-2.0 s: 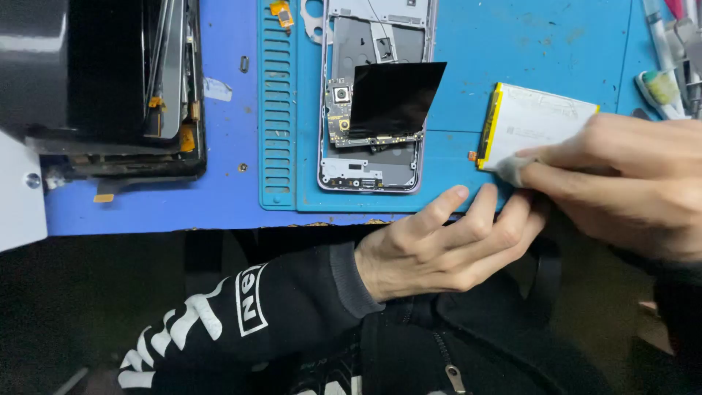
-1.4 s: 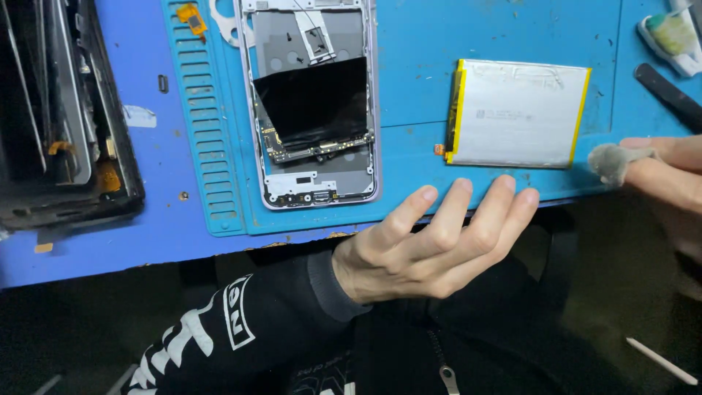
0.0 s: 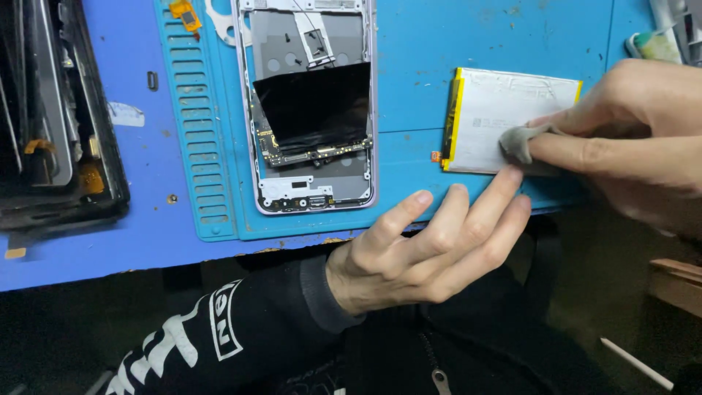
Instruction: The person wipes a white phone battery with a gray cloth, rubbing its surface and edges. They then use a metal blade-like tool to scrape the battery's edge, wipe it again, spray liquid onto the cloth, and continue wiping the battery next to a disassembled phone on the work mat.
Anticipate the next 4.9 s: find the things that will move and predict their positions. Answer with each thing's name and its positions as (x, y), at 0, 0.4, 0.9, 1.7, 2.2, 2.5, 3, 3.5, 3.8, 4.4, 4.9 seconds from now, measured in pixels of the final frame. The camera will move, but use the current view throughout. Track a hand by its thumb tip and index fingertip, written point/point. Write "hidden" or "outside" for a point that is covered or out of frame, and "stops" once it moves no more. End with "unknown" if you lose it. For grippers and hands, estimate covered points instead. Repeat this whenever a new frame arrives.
gray cloth: (518, 143) (554, 153) (546, 149) (509, 144) (506, 139) (505, 143) (541, 139) (536, 142) (538, 145) (537, 147) (513, 146)
left hand: (496, 226)/(507, 196) (492, 232)/(509, 197) (490, 231)/(508, 196) (488, 231)/(505, 198) (483, 232)/(503, 199) (484, 232)/(505, 200) (485, 233)/(505, 199) (484, 231)/(505, 199) (484, 232)/(506, 198) (486, 231)/(509, 199) (489, 227)/(508, 198)
right hand: (586, 150)/(536, 143) (596, 160)/(551, 154) (571, 155)/(545, 150) (574, 159)/(521, 148) (575, 143)/(534, 143) (573, 153)/(537, 151) (590, 142)/(535, 144) (576, 145)/(540, 143) (561, 153)/(534, 147) (570, 151)/(532, 147) (569, 157)/(520, 147)

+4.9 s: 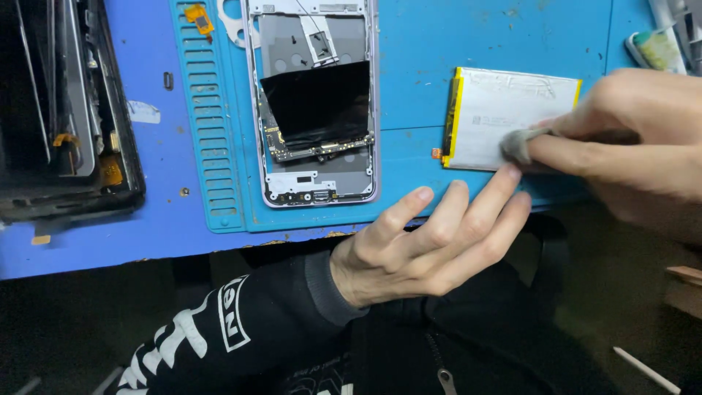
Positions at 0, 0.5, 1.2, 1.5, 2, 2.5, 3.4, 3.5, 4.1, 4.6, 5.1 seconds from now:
gray cloth: (518, 145) (502, 136) (535, 144) (529, 149) (524, 147) (508, 143) (520, 146) (543, 143) (529, 143) (528, 146) (508, 142)
right hand: (574, 156)/(524, 146) (574, 146)/(528, 137) (573, 149)/(536, 145) (563, 146)/(522, 142) (570, 144)/(529, 147) (576, 154)/(523, 147) (576, 143)/(526, 146) (587, 143)/(536, 142) (569, 145)/(536, 143) (574, 158)/(529, 148) (572, 150)/(527, 141)

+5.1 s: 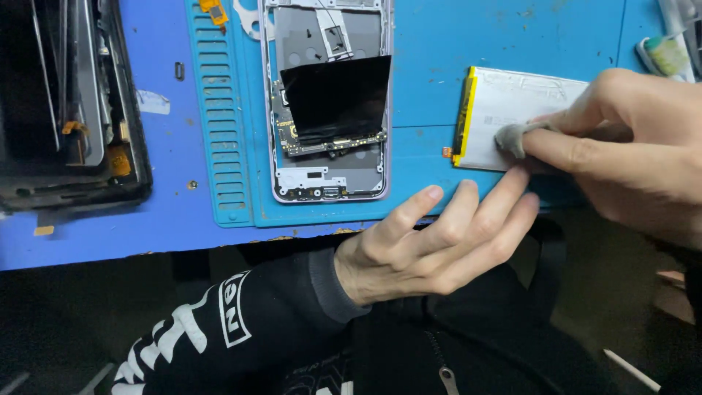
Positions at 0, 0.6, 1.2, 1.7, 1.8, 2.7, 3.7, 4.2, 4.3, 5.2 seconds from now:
gray cloth: (512, 138) (507, 138) (530, 138) (533, 138) (550, 145) (536, 138) (506, 149) (517, 159) (506, 155) (479, 159)
left hand: (491, 225)/(514, 193) (497, 222)/(513, 191) (496, 221)/(516, 190) (494, 225)/(516, 191) (494, 224)/(515, 191) (491, 221)/(515, 191) (487, 227)/(510, 199) (483, 233)/(505, 205) (489, 235)/(506, 205) (477, 233)/(495, 211)
right hand: (574, 147)/(532, 137) (568, 151)/(525, 141) (597, 151)/(550, 140) (596, 150)/(544, 142) (588, 150)/(549, 144) (595, 145)/(556, 138) (551, 165)/(519, 148) (563, 171)/(512, 164) (555, 162)/(513, 155) (554, 186)/(498, 172)

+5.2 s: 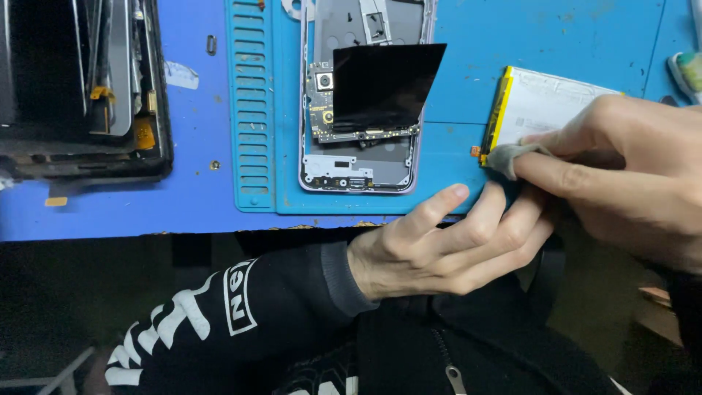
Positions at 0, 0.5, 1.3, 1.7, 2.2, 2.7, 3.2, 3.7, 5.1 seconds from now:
gray cloth: (506, 159) (509, 157) (523, 161) (513, 158) (511, 159) (514, 160) (520, 164) (522, 167) (519, 159)
right hand: (579, 191)/(527, 172) (576, 177)/(532, 163) (556, 171)/(533, 163) (564, 175)/(530, 164) (562, 167)/(533, 158) (573, 162)/(533, 157) (566, 165)/(532, 162) (573, 179)/(529, 168) (575, 164)/(540, 157)

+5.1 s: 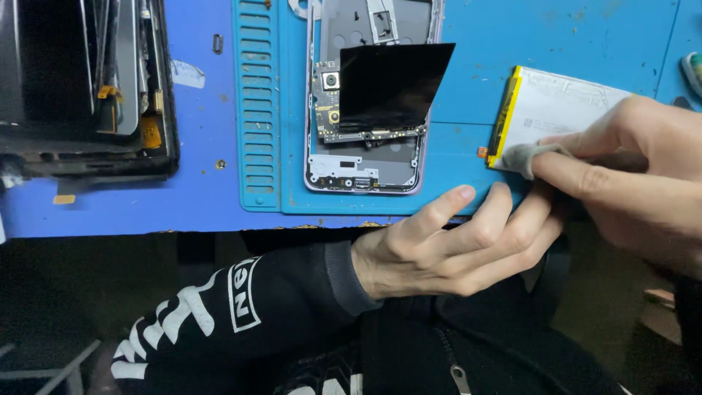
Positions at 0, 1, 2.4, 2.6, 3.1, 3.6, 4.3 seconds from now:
gray cloth: (521, 158) (530, 151) (529, 141) (549, 146) (547, 158) (501, 156) (511, 165)
right hand: (577, 163)/(542, 156) (576, 156)/(544, 152) (573, 151)/(552, 149) (572, 156)/(542, 150) (585, 162)/(544, 155) (586, 182)/(547, 169) (583, 191)/(531, 166)

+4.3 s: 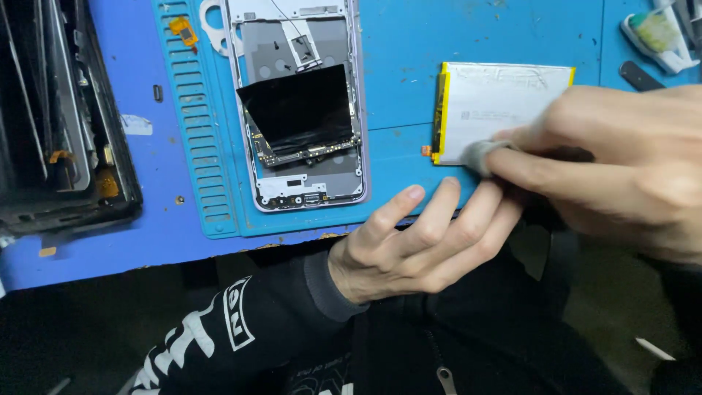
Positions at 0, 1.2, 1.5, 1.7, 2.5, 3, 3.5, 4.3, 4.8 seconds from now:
gray cloth: (478, 156) (596, 139) (452, 131) (567, 135) (463, 121) (504, 149) (577, 175) (539, 176) (523, 178)
left hand: (483, 221)/(508, 192) (491, 219)/(518, 190) (474, 228)/(501, 205) (493, 224)/(526, 193) (482, 225)/(515, 201) (485, 225)/(520, 205) (488, 215)/(503, 202) (475, 219)/(487, 211) (483, 216)/(490, 206)
right hand: (555, 174)/(494, 156) (606, 177)/(578, 152) (518, 177)/(479, 140) (594, 176)/(572, 154) (535, 170)/(494, 129) (555, 192)/(522, 161) (597, 190)/(597, 168) (589, 200)/(559, 180) (586, 207)/(550, 183)

